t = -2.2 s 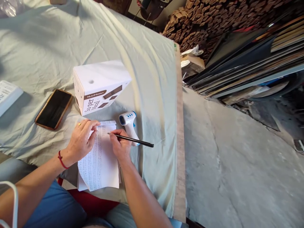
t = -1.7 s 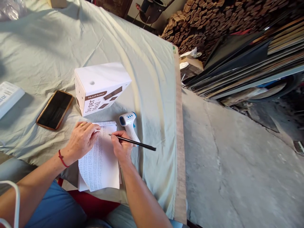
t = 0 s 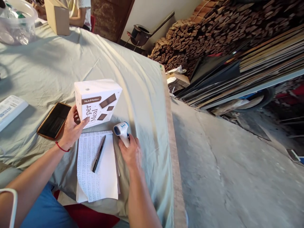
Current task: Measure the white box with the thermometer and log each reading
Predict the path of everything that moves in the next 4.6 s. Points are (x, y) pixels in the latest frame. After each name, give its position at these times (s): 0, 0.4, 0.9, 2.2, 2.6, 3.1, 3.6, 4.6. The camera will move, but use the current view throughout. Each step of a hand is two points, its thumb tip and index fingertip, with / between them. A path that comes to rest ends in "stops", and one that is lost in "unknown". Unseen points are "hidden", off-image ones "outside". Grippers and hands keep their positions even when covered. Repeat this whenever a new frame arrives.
white Super Meal box: (97, 103) (101, 110) (102, 110) (97, 106) stops
white and blue infrared thermometer: (123, 134) (114, 138) (114, 138) (124, 134) (125, 137) stops
black pen: (99, 154) (99, 154) (99, 154) (99, 154) (99, 156) (100, 149) (129, 153) (121, 156)
left hand: (89, 118)/(81, 106) (90, 118)/(87, 112) (92, 121)/(87, 112) (87, 122)/(79, 107) (91, 131)/(90, 127) (92, 136)/(97, 136) (96, 143)/(97, 148) (96, 148)/(94, 154)
right hand: (120, 139)/(125, 134) (116, 145)/(106, 148) (115, 145)/(107, 148) (120, 138)/(128, 134) (108, 146)/(99, 142) (113, 146)/(108, 144) (110, 148)/(112, 149) (104, 147)/(104, 150)

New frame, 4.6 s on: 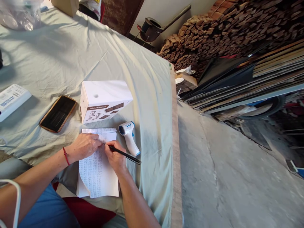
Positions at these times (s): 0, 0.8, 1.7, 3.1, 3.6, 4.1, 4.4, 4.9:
white and blue infrared thermometer: (129, 136) (129, 136) (129, 136) (129, 136) (129, 136) (127, 132) (125, 135) (117, 135)
black pen: (123, 153) (123, 154) (124, 153) (125, 153) (113, 158) (104, 153) stops
left hand: (98, 144)/(96, 150) (98, 143)/(96, 148) (99, 143)/(97, 148) (98, 142)/(95, 148) (96, 131)/(94, 132) (92, 119)/(84, 100) (95, 116)/(92, 106) (96, 118)/(95, 111)
right hand: (106, 144)/(106, 147) (107, 144)/(107, 147) (108, 144)/(107, 147) (109, 144)/(109, 147) (112, 143)/(106, 137) (122, 138)/(130, 132) (125, 144)/(115, 144) (118, 143)/(108, 143)

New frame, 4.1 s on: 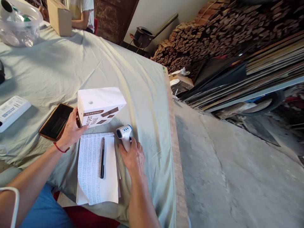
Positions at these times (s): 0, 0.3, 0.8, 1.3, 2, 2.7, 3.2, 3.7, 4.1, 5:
white Super Meal box: (100, 107) (102, 111) (104, 111) (104, 111) (94, 103) (98, 105) stops
white and blue infrared thermometer: (125, 137) (122, 140) (114, 139) (113, 139) (123, 140) (124, 136) (125, 140) stops
black pen: (103, 158) (103, 158) (103, 158) (103, 158) (103, 158) (103, 158) (103, 160) (134, 153) (125, 158) (123, 158)
left hand: (90, 125)/(82, 107) (92, 123)/(90, 113) (93, 124)/(93, 118) (94, 126)/(93, 117) (87, 121)/(75, 103) (95, 143)/(97, 143) (96, 147)/(96, 149) (96, 147)/(96, 151) (97, 150)/(95, 155) (97, 151)/(95, 154)
right hand: (121, 143)/(128, 137) (122, 148)/(113, 149) (115, 148)/(106, 148) (114, 147)/(107, 149) (123, 150)/(115, 146) (120, 141)/(127, 138) (110, 151)/(100, 147) (114, 153)/(116, 155) (107, 151)/(109, 154) (107, 151)/(107, 154)

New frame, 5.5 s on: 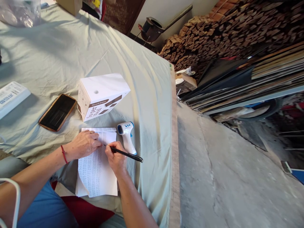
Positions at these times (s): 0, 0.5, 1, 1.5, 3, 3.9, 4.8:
white Super Meal box: (102, 96) (102, 96) (102, 96) (102, 96) (102, 96) (100, 95) (111, 106)
black pen: (124, 153) (124, 153) (124, 154) (126, 153) (126, 154) (108, 153) (108, 153)
left hand: (97, 145)/(96, 147) (97, 145)/(96, 148) (97, 145)/(96, 147) (97, 145)/(96, 148) (97, 144)/(95, 147) (92, 116)/(81, 99) (100, 120)/(100, 111)
right hand: (108, 145)/(108, 149) (108, 145)/(108, 148) (108, 145)/(108, 148) (110, 144)/(110, 148) (111, 144)/(111, 148) (120, 138)/(126, 133) (124, 143)/(112, 142)

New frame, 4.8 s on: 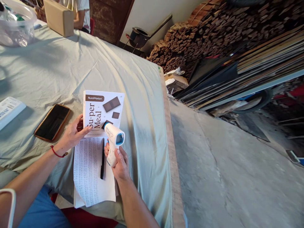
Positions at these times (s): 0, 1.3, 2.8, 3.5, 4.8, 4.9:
white Super Meal box: (103, 113) (91, 102) (94, 104) stops
white and blue infrared thermometer: (114, 141) (118, 144) (120, 139) stops
black pen: (103, 160) (103, 160) (128, 162) (115, 153) stops
left hand: (93, 128)/(93, 119) (81, 122)/(71, 111) (93, 149)/(91, 148) (92, 150)/(91, 153) stops
right hand: (117, 148)/(107, 148) (120, 156)/(110, 150) (112, 151)/(108, 146) (101, 147)/(100, 147) stops

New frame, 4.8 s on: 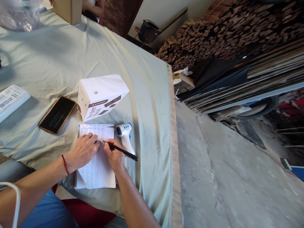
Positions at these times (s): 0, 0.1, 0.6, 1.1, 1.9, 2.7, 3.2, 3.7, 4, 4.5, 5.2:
white Super Meal box: (102, 98) (102, 98) (102, 98) (102, 98) (100, 97) (105, 102) (108, 105) (109, 105) (109, 104) (99, 93) (104, 97)
white and blue infrared thermometer: (125, 136) (125, 136) (125, 136) (125, 136) (125, 136) (118, 135) (118, 135) (118, 135) (120, 137) (122, 129) (125, 134)
black pen: (120, 150) (120, 150) (121, 150) (123, 150) (106, 153) (106, 153) (106, 153) (106, 153) (106, 153) (106, 153) (105, 157)
left hand: (96, 145)/(95, 147) (96, 145)/(95, 147) (96, 145)/(95, 147) (95, 145)/(94, 148) (90, 119)/(79, 100) (95, 113)/(92, 112) (98, 116)/(95, 113) (100, 118)/(96, 113) (98, 117)/(94, 109) (90, 112)/(82, 99) (94, 143)/(95, 144)
right hand: (106, 143)/(104, 143) (106, 143)/(105, 143) (107, 142)/(105, 143) (109, 142)/(107, 143) (115, 143)/(109, 134) (121, 142)/(110, 145) (120, 141)/(111, 145) (119, 142)/(110, 144) (121, 144)/(111, 145) (118, 137)/(122, 131) (111, 144)/(101, 141)

